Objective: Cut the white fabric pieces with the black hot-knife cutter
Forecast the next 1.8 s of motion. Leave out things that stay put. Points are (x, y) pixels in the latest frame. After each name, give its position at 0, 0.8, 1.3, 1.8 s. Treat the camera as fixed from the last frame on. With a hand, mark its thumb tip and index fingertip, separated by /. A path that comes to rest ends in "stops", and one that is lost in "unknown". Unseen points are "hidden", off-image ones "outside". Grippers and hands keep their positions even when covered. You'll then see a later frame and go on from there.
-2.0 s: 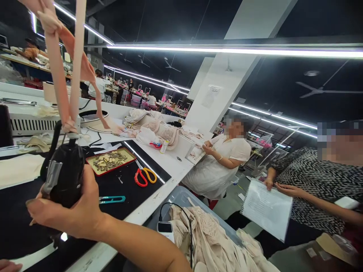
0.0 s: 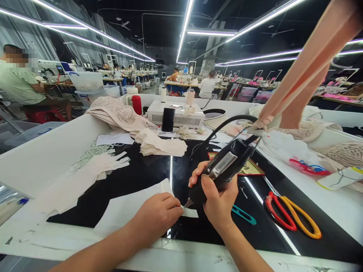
black hot-knife cutter: (222, 168) (233, 174) (236, 174) (227, 178)
right hand: (200, 173)/(210, 168) (211, 175)/(221, 167) (212, 176)/(221, 168) (207, 180)/(215, 172)

